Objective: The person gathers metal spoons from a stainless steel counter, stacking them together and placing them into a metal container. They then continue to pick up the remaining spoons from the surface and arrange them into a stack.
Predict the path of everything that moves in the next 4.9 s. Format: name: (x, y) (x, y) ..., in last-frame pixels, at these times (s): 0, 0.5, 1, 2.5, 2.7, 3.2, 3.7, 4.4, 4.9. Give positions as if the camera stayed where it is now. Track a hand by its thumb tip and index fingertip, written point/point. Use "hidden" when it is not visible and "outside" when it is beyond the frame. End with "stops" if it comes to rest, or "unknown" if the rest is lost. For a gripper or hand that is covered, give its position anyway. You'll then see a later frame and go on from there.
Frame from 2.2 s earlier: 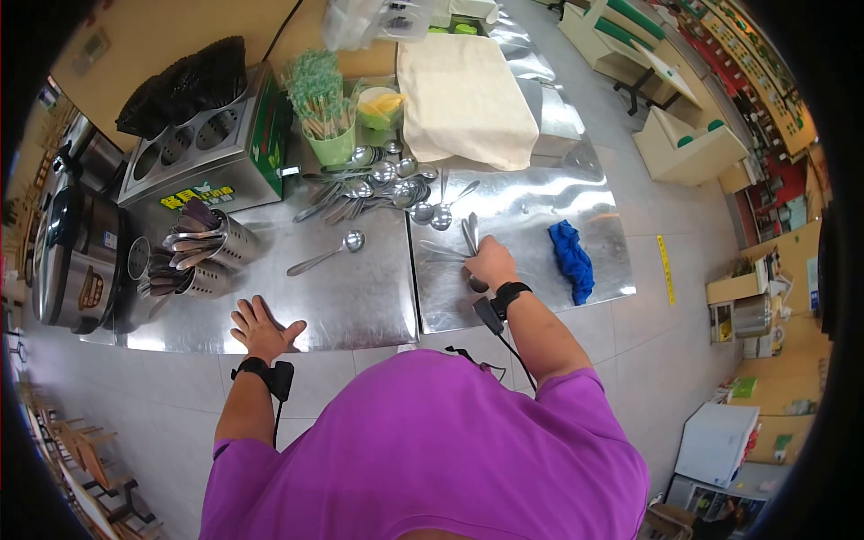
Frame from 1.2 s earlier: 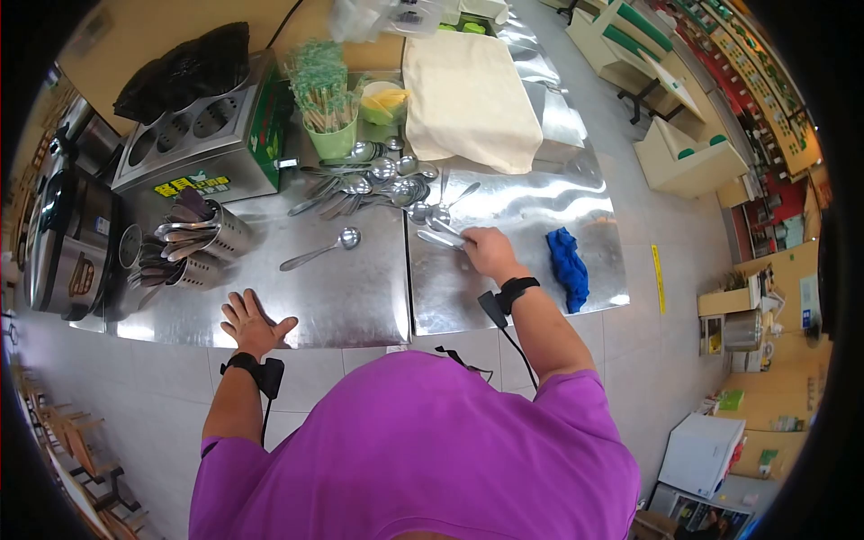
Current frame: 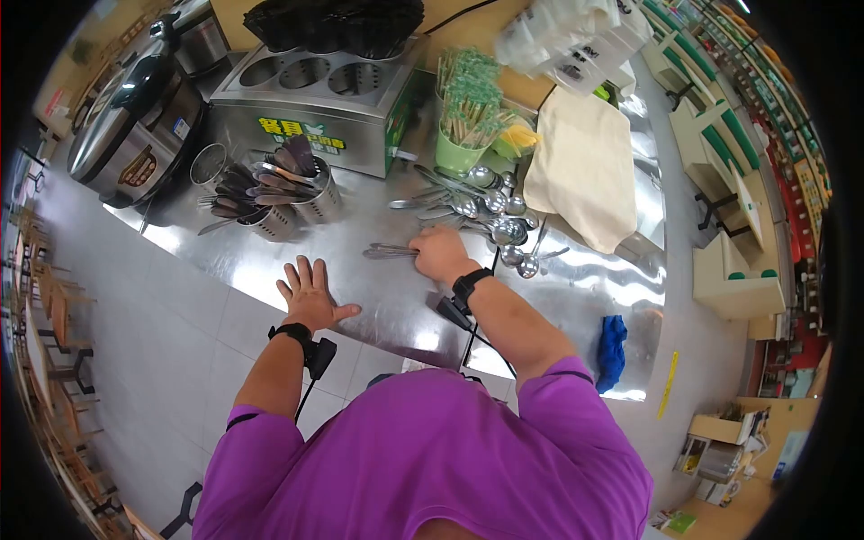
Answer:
large stack of metal spoons: (483, 227) (490, 226) (487, 237) (486, 226) (485, 231) (488, 233) (506, 241) (509, 300) (421, 320)
right hand: (421, 255)/(415, 252) (509, 238)/(523, 224) (514, 241)/(526, 239) (491, 238)/(516, 216) (492, 256)/(517, 227) (504, 255)/(517, 238) (534, 253)/(539, 243) (531, 332)/(537, 320) (434, 346)/(446, 334)

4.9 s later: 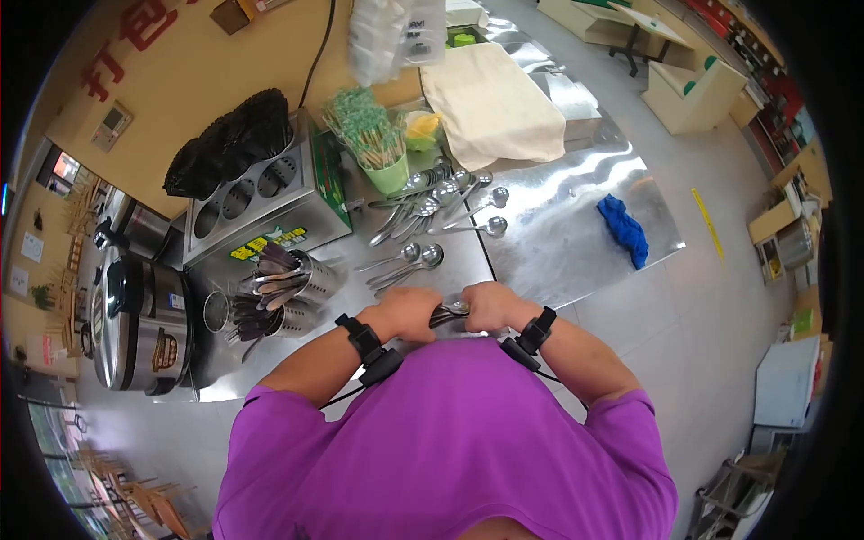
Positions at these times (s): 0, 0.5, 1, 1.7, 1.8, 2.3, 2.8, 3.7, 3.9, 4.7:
large stack of metal spoons: (447, 313) (447, 284) (409, 256) (420, 254) (422, 256) (420, 258) (428, 264) (449, 277) stops
left hand: (430, 337)/(435, 307) (422, 299)/(424, 289) (391, 267)/(395, 259) (408, 268)/(410, 251) (407, 267)/(411, 251) (413, 275)/(411, 261) (419, 281)/(416, 273) (465, 303)/(472, 285) (464, 305)/(473, 287) (471, 316)/(477, 297)
right hand: (468, 324)/(472, 309) (464, 296)/(464, 277) (492, 330)/(503, 300) (495, 325)/(504, 298) (496, 324)/(504, 299) (496, 322)/(505, 297) (497, 324)/(505, 297) (464, 228)/(465, 208) (470, 231)/(457, 200) (494, 215)/(460, 198)

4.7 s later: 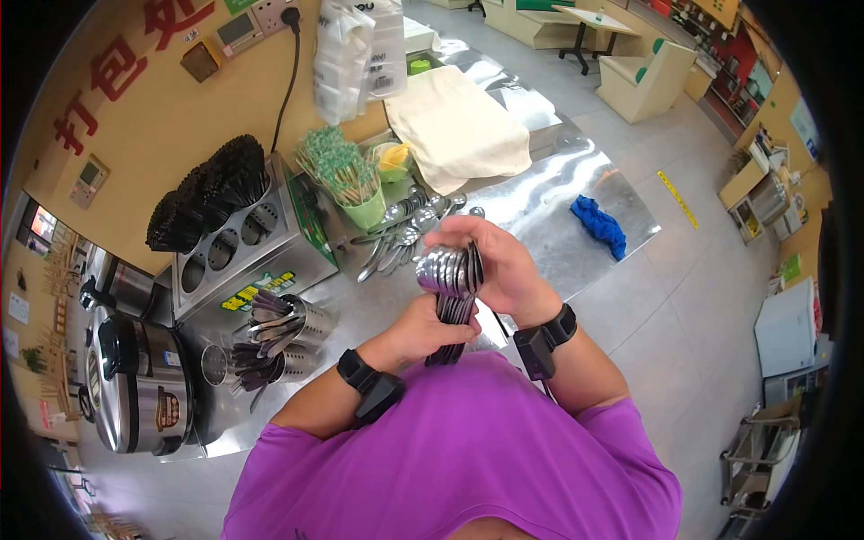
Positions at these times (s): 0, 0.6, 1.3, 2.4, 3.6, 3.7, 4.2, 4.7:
large stack of metal spoons: (452, 297) (453, 308) (463, 315) (484, 284) (498, 343) (499, 343) (490, 336) (491, 295)
left hand: (473, 332)/(475, 314) (473, 334)/(483, 309) (490, 349)/(494, 326) (471, 313)/(465, 290) (505, 394)/(513, 364) (508, 391)/(514, 360) (509, 378)/(511, 346) (492, 342)/(485, 312)
right hand: (483, 235)/(448, 224) (467, 257)/(446, 227) (475, 278)/(451, 235) (463, 308)/(470, 252) (553, 316)/(536, 279) (553, 316)/(538, 282) (529, 276)/(520, 252) (527, 297)/(502, 218)

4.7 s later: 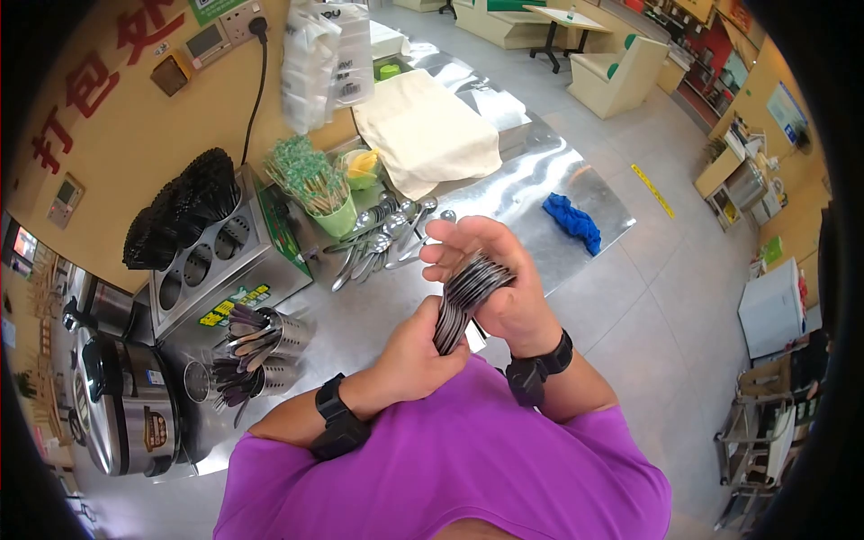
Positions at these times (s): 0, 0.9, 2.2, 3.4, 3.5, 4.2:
large stack of metal spoons: (460, 300) (425, 322) (190, 383) (184, 394) (184, 394) hidden
pile of metal spoons: (365, 242) (365, 242) (365, 242) (365, 242) (365, 242) (390, 224)
left hand: (465, 346)/(456, 316) (424, 363)/(409, 316) (188, 393)/(187, 389) (154, 360)/(139, 341) (156, 336)/(140, 313) (405, 227)/(391, 195)
right hand: (493, 301)/(465, 222) (424, 332)/(395, 292) (415, 337)/(417, 330) (496, 273)/(511, 270) (486, 277)/(508, 276) (492, 271)/(515, 268)

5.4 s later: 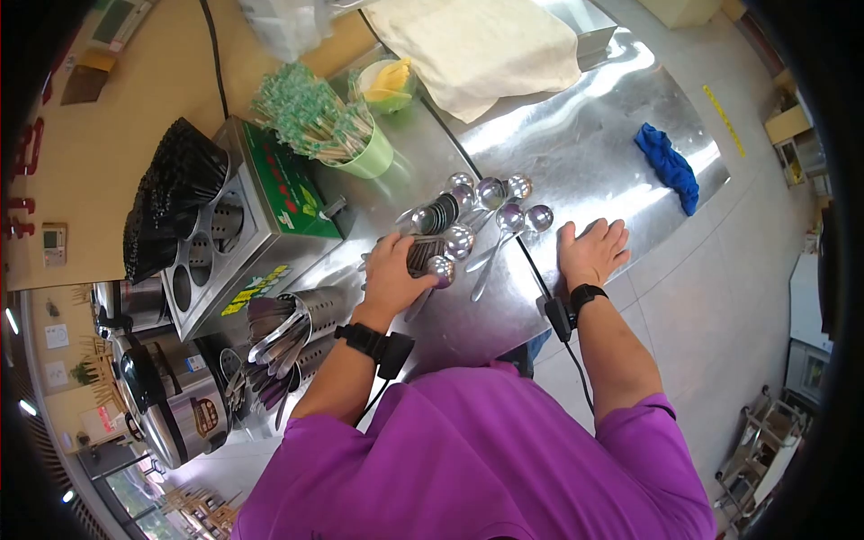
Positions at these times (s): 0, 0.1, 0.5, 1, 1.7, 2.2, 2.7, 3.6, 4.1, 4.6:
pile of metal spoons: (427, 236) (425, 240) (415, 245) stops
metal spoon: (431, 281) (430, 282) (424, 279) (428, 284) (386, 246) (396, 240) (406, 236) hidden hidden hidden
metal spoon: hidden hidden hidden hidden (448, 261) (448, 261) (448, 261) (456, 258) (413, 229) hidden
left hand: (433, 283)/(409, 234) (429, 297)/(412, 246) (418, 292)/(414, 266) (420, 281)/(419, 270) (387, 251)/(388, 259) (397, 250)/(388, 238) (434, 256)/(406, 231) (445, 288)/(438, 276) (404, 260)/(404, 253) (383, 239)/(382, 230)

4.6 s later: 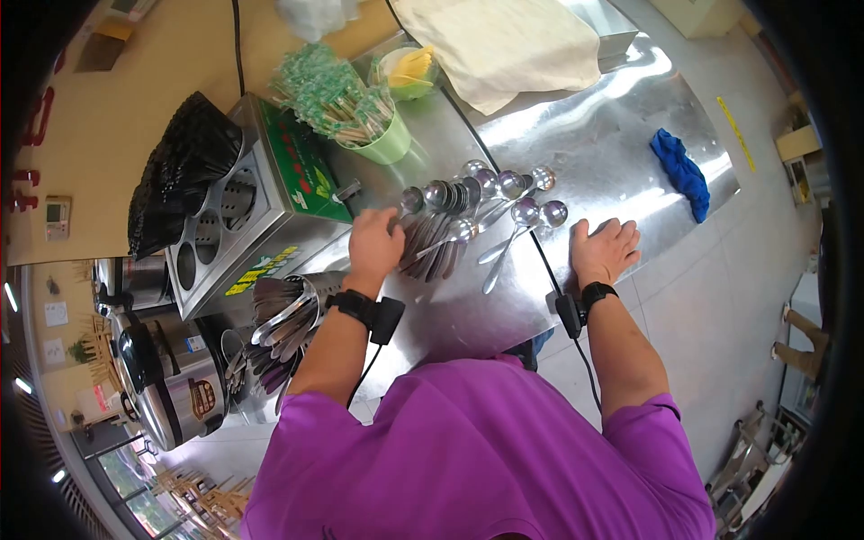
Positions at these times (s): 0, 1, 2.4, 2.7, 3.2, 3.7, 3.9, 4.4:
metal spoon: (444, 242) (444, 242) (444, 242) (452, 245) (424, 210) (413, 213) stops
pair of metal spoons: (517, 235) (517, 235) (517, 235) (517, 235) (517, 235) (529, 220) (535, 240) (515, 242)
left hand: (397, 225)/(396, 216) (399, 237)/(393, 227) (446, 244)/(437, 229) (440, 250)/(437, 245) (420, 219)/(418, 218) (521, 250)/(508, 241) (522, 253)/(516, 247) (503, 260)/(505, 253)

